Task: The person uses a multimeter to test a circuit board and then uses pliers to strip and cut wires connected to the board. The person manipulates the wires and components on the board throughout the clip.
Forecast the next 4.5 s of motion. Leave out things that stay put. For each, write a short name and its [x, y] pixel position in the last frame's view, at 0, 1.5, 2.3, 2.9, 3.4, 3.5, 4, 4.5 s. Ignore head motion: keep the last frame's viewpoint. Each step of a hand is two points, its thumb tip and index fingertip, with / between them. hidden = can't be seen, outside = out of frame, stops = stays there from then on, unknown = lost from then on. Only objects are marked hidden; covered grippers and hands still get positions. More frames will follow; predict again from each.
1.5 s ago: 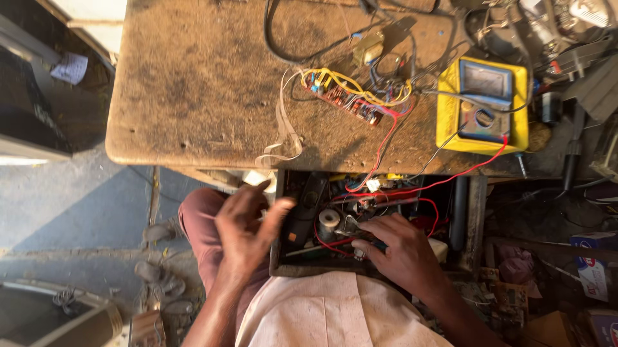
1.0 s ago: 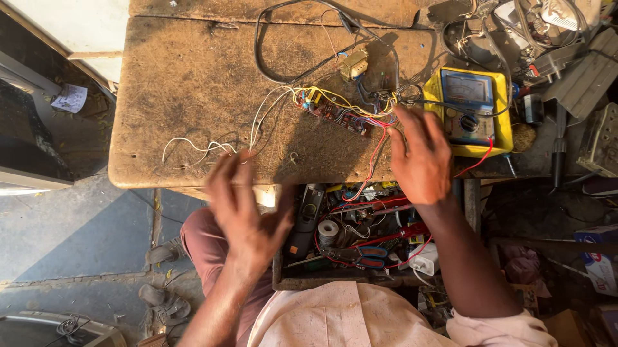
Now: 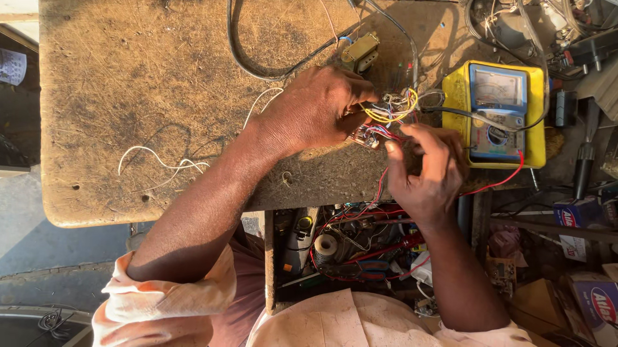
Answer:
brown circuit board with coloured wires: [357, 130] [353, 142] [355, 153] stops
left hand: [356, 120]/[372, 104] [358, 166]/[377, 126] [366, 152]/[371, 139] [362, 152]/[370, 137] [372, 161]/[377, 144] [369, 162]/[376, 147] [352, 182]/[367, 153] [349, 177]/[369, 150]
right hand: [394, 139]/[411, 127] [386, 146]/[396, 145] [395, 160]/[395, 151] [373, 172]/[373, 159] [382, 166]/[371, 151] [382, 167]/[372, 150] [374, 170]/[365, 151] [373, 172]/[367, 154]

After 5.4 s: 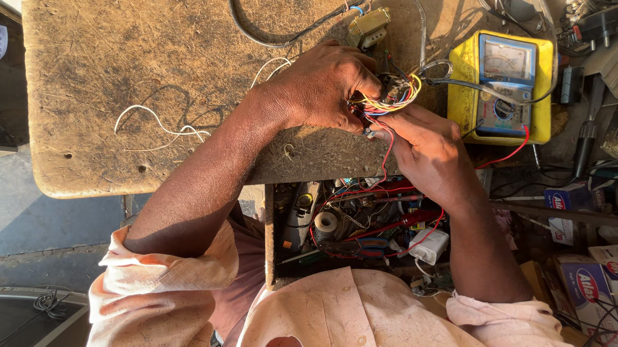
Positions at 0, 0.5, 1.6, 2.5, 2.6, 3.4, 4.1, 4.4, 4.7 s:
right hand: [385, 133]/[376, 112] [395, 133]/[383, 124] [390, 135]/[381, 130] [398, 127]/[387, 123] [398, 129]/[385, 121] [394, 129]/[389, 124] [397, 125]/[387, 121] [399, 125]/[386, 118] [394, 121]/[387, 117]

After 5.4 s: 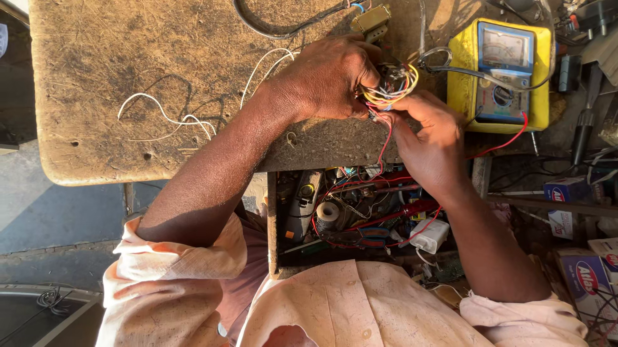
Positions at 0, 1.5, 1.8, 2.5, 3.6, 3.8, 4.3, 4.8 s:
brown circuit board with coloured wires: [367, 101] [372, 118] [370, 111] [364, 98] [371, 104] stops
blue and red handled pliers: [367, 237] [367, 237] [373, 234] [408, 218] [392, 166] [394, 167] [394, 165] [394, 180]
left hand: [366, 122]/[376, 94] [361, 145]/[361, 128] [357, 121]/[359, 101] [374, 106]/[407, 73] [376, 108]/[398, 99] [372, 108]/[396, 100] [373, 104]/[394, 99] [369, 103]/[388, 97]
right hand: [382, 115]/[384, 99] [426, 208]/[427, 203] [381, 250]/[383, 228] [401, 237]/[397, 217] [400, 160]/[367, 159] [401, 156]/[366, 156] [404, 152]/[367, 157] [395, 169]/[373, 178]

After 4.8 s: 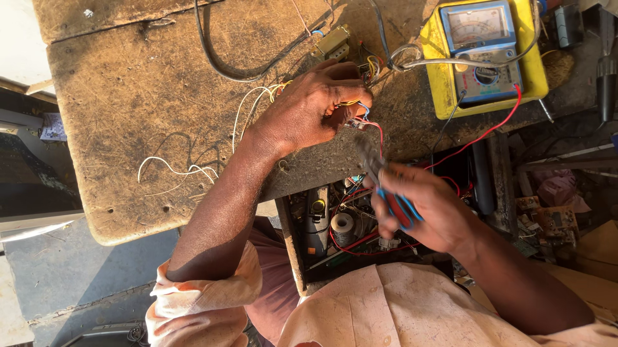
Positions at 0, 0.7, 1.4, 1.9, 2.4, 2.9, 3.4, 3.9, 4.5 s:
brown circuit board with coloured wires: [350, 115] [348, 114] [349, 114] [348, 114] [347, 113] [345, 106] [340, 111] [326, 123] [318, 124]
blue and red handled pliers: [384, 185] [381, 189] [376, 177] [376, 173] [376, 170] [376, 214] [382, 232] stops
left hand: [351, 114]/[366, 105] [351, 116]/[366, 106] [355, 116]/[366, 105] [356, 115]/[364, 108] [358, 115]/[365, 108] [362, 110]/[374, 96] [353, 93]/[369, 53] [350, 68]/[347, 26] [313, 30]/[320, 77]
right hand: [391, 171]/[372, 184] [374, 207]/[364, 192] [382, 167]/[362, 177] [382, 159]/[363, 171] [383, 157]/[365, 171] [378, 223]/[378, 223] [396, 193]/[399, 175] [373, 95]/[356, 62] [376, 101]/[376, 86]

